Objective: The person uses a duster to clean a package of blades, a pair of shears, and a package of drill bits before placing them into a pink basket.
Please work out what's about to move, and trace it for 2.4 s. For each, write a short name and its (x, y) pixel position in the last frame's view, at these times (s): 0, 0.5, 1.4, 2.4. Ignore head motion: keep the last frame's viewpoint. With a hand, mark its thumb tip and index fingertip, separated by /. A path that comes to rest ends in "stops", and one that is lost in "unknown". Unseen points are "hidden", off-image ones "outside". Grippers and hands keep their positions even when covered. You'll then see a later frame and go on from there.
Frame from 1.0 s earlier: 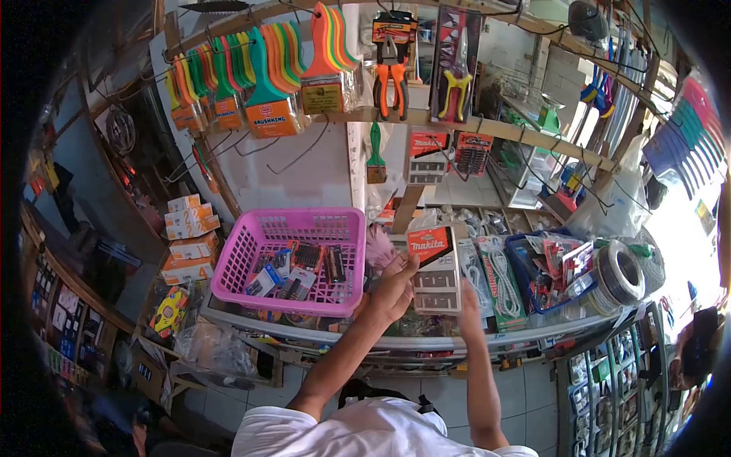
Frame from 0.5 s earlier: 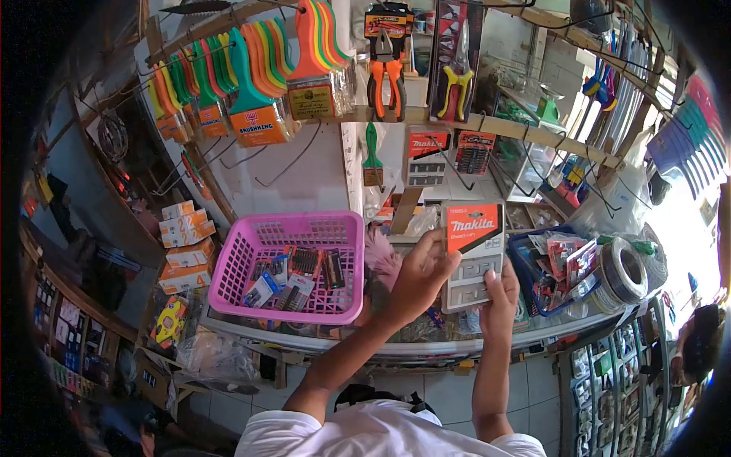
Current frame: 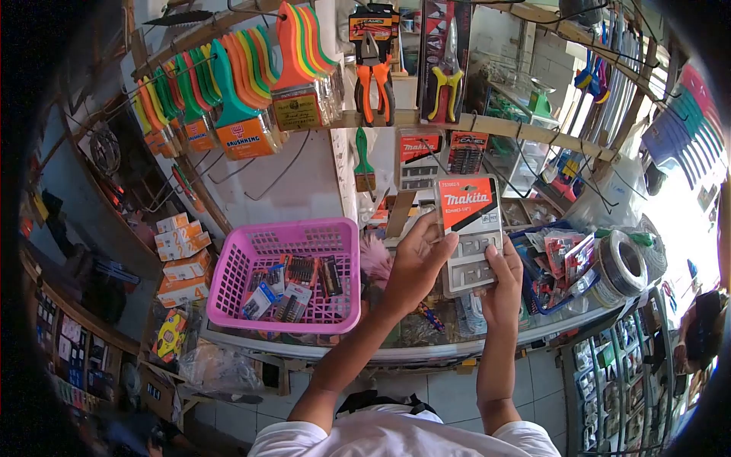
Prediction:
orange and gray Makita blade package: (469, 235) (444, 205) (421, 160) (421, 160)
blue and white drill bit package: (259, 302) (259, 302) (259, 302) (259, 283)
left hand: (454, 237)/(452, 210) (428, 250)/(417, 237) (277, 295)/(286, 283) (258, 278)/(253, 275)
right hand: (492, 246)/(485, 233) (458, 223)/(455, 220) (415, 226)/(414, 222) (360, 238)/(358, 234)

